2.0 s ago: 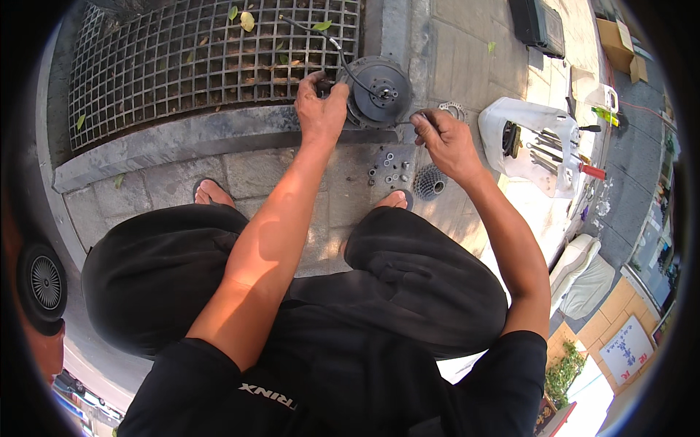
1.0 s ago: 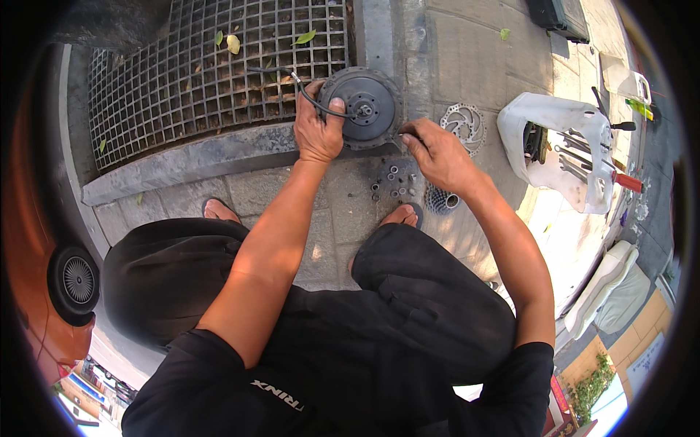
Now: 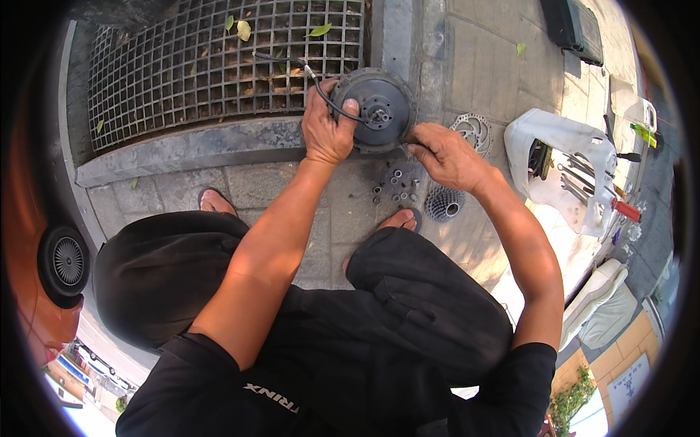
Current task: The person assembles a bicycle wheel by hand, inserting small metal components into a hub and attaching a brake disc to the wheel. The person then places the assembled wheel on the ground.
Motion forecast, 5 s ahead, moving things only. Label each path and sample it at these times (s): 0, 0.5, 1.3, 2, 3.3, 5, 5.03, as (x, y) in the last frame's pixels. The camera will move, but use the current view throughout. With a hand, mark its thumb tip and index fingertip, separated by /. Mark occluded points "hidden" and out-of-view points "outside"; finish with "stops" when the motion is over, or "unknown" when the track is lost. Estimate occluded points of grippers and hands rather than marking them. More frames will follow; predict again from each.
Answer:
thin black hex key: (412, 143) (414, 145) (409, 145) (408, 146) (425, 108) (418, 114) (417, 111)
right hand: (414, 149)/(415, 142) (411, 151)/(413, 144) (414, 150)/(418, 146) (408, 150)/(407, 149) (427, 115)/(424, 109) (419, 115)/(416, 118) (418, 116)/(415, 119)

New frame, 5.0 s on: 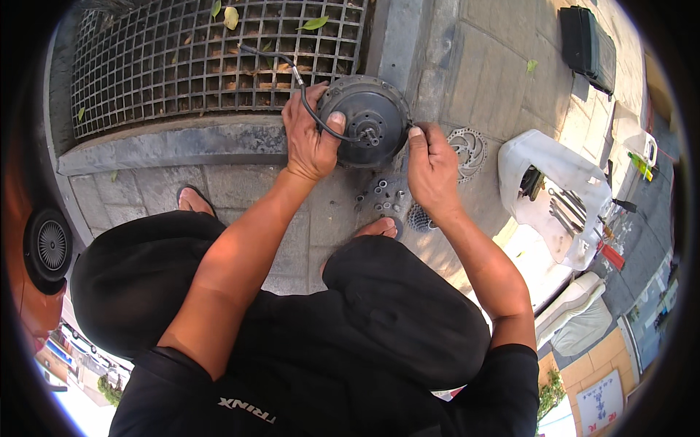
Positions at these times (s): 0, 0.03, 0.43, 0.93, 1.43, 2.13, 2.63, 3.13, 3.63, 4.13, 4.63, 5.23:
dark gray hub motor with cable: (365, 121) (366, 119) (369, 118) (367, 117) (367, 120) (366, 119) (369, 115) (357, 90) (370, 101) (373, 101) stops
thin black hex key: (415, 126) (414, 122) (424, 118) (418, 121) (420, 118) (418, 119) (422, 118) (424, 109) (426, 124) (420, 120) (417, 123) (411, 122)
left hand: (345, 116)/(329, 87) (345, 115)/(330, 87) (350, 110)/(330, 82) (347, 110)/(329, 82) (347, 110)/(331, 83) (347, 113)/(330, 84) (349, 104)/(340, 77) (344, 88)/(341, 48) (384, 122)/(372, 59) unknown
right hand: (416, 128)/(412, 128) (415, 128)/(410, 130) (428, 126)/(426, 123) (423, 126)/(421, 122) (424, 127)/(423, 119) (422, 129)/(419, 122) (428, 127)/(427, 122) (424, 117)/(422, 113) (422, 130)/(422, 123) (418, 128)/(418, 120) (419, 130)/(422, 123) (413, 127)/(408, 133)

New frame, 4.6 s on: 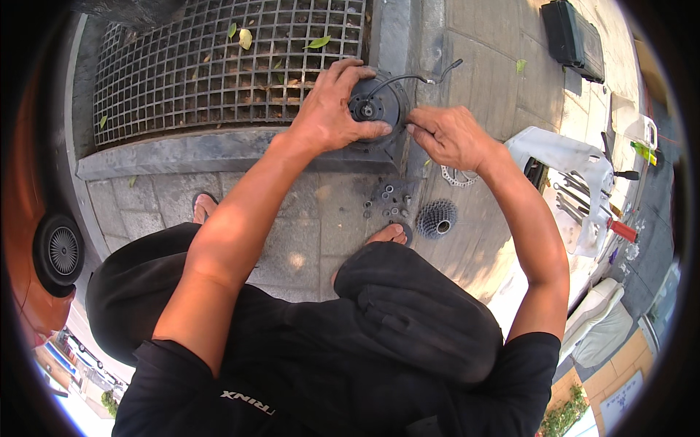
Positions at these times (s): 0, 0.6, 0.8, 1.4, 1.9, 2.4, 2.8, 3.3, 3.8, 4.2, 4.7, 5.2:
right hand: (415, 131)/(417, 126) (409, 130)/(407, 138) (421, 130)/(419, 127) (416, 131)/(418, 130) (413, 134)/(420, 137) (412, 137)/(411, 138) (415, 130)/(419, 136) (418, 137)/(419, 135) (413, 131)/(414, 125) (413, 127)/(416, 121) (410, 133)/(415, 135) (414, 127)/(416, 127)

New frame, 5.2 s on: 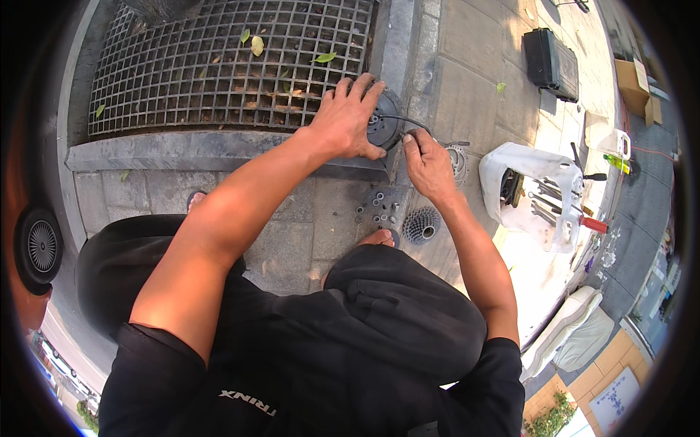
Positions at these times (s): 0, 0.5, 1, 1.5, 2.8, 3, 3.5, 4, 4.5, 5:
dark gray hub motor with cable: (375, 119) (376, 120) (375, 120) (376, 126) (369, 109) (369, 108) (362, 108) (360, 110) stops
left hand: (374, 150)/(377, 82) (373, 149)/(377, 82) (373, 150)/(377, 83) (372, 153)/(380, 86) (365, 147)/(359, 63) (365, 145)/(359, 63) (348, 122)/(352, 64) (343, 59)/(344, 61) (338, 86)/(350, 67) (339, 89)/(351, 69)
right hand: (407, 139)/(408, 140) (408, 143)/(411, 143) (410, 145)/(411, 139) (404, 152)/(408, 149) (404, 131)/(405, 129) (404, 129)/(405, 127) (402, 128)/(404, 125) (405, 131)/(407, 127) (404, 136)/(408, 131) (400, 137)/(405, 140)

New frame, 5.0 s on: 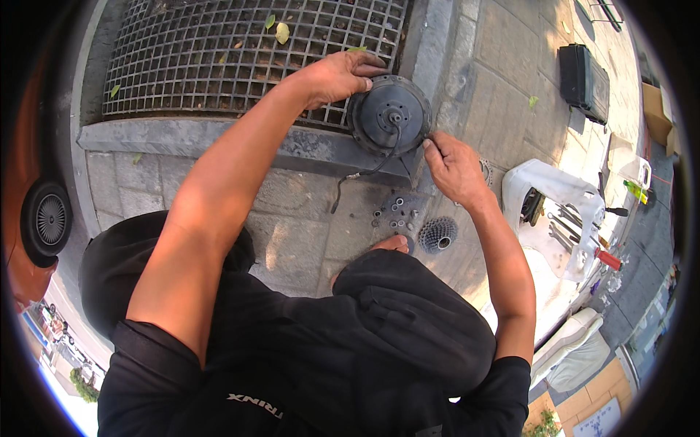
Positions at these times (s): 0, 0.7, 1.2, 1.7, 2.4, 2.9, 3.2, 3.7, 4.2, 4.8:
thin black hex key: (428, 137) (428, 139) (427, 138) (428, 136) (426, 143) (433, 136) (442, 112) (439, 107) (436, 109) (434, 113)
left hand: (369, 86)/(382, 66) (364, 80)/(375, 64) (355, 117)/(378, 64) (380, 150)/(381, 71) (400, 153)/(384, 76) stops
right hand: (429, 145)/(434, 148) (427, 141)/(428, 147) (426, 141)/(427, 147) (426, 141)/(429, 147) (425, 147)/(426, 153) (435, 141)/(438, 148) (445, 117)/(446, 118) (440, 111)/(443, 111) (440, 119)/(443, 115) (438, 125)/(441, 118)

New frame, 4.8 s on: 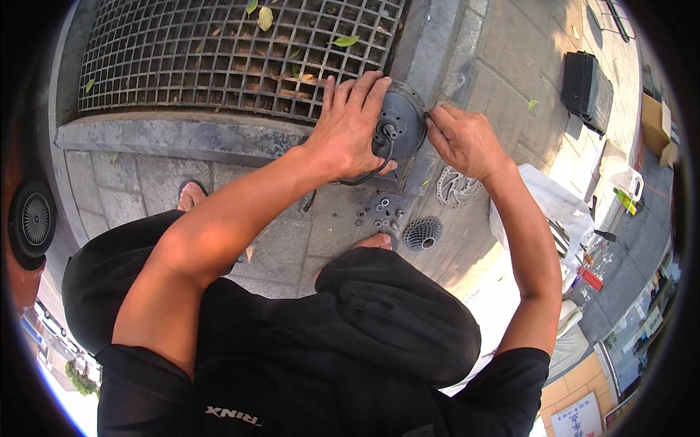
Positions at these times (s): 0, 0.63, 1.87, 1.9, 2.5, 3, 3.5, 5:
dark gray hub motor with cable: (393, 122) (393, 123) (386, 119) (386, 117) (387, 120) (390, 120) (391, 120) (381, 110)
thin black hex key: (429, 116) (429, 114) (425, 143) (424, 140) (422, 144) (425, 143) (425, 143) (412, 143)
left hand: (386, 161)/(385, 78) (388, 161)/(384, 79) (347, 140)/(416, 82) (346, 138)/(416, 82) (345, 138)/(418, 87) (347, 137)/(421, 88) (349, 140)/(421, 88) (361, 107)/(392, 54)
right hand: (432, 130)/(436, 122) (428, 122)/(433, 127) (427, 150)/(430, 148) (426, 149)/(429, 148) (423, 150)/(426, 147) (428, 149)/(434, 150) (427, 151)/(435, 146) (410, 151)/(417, 155)

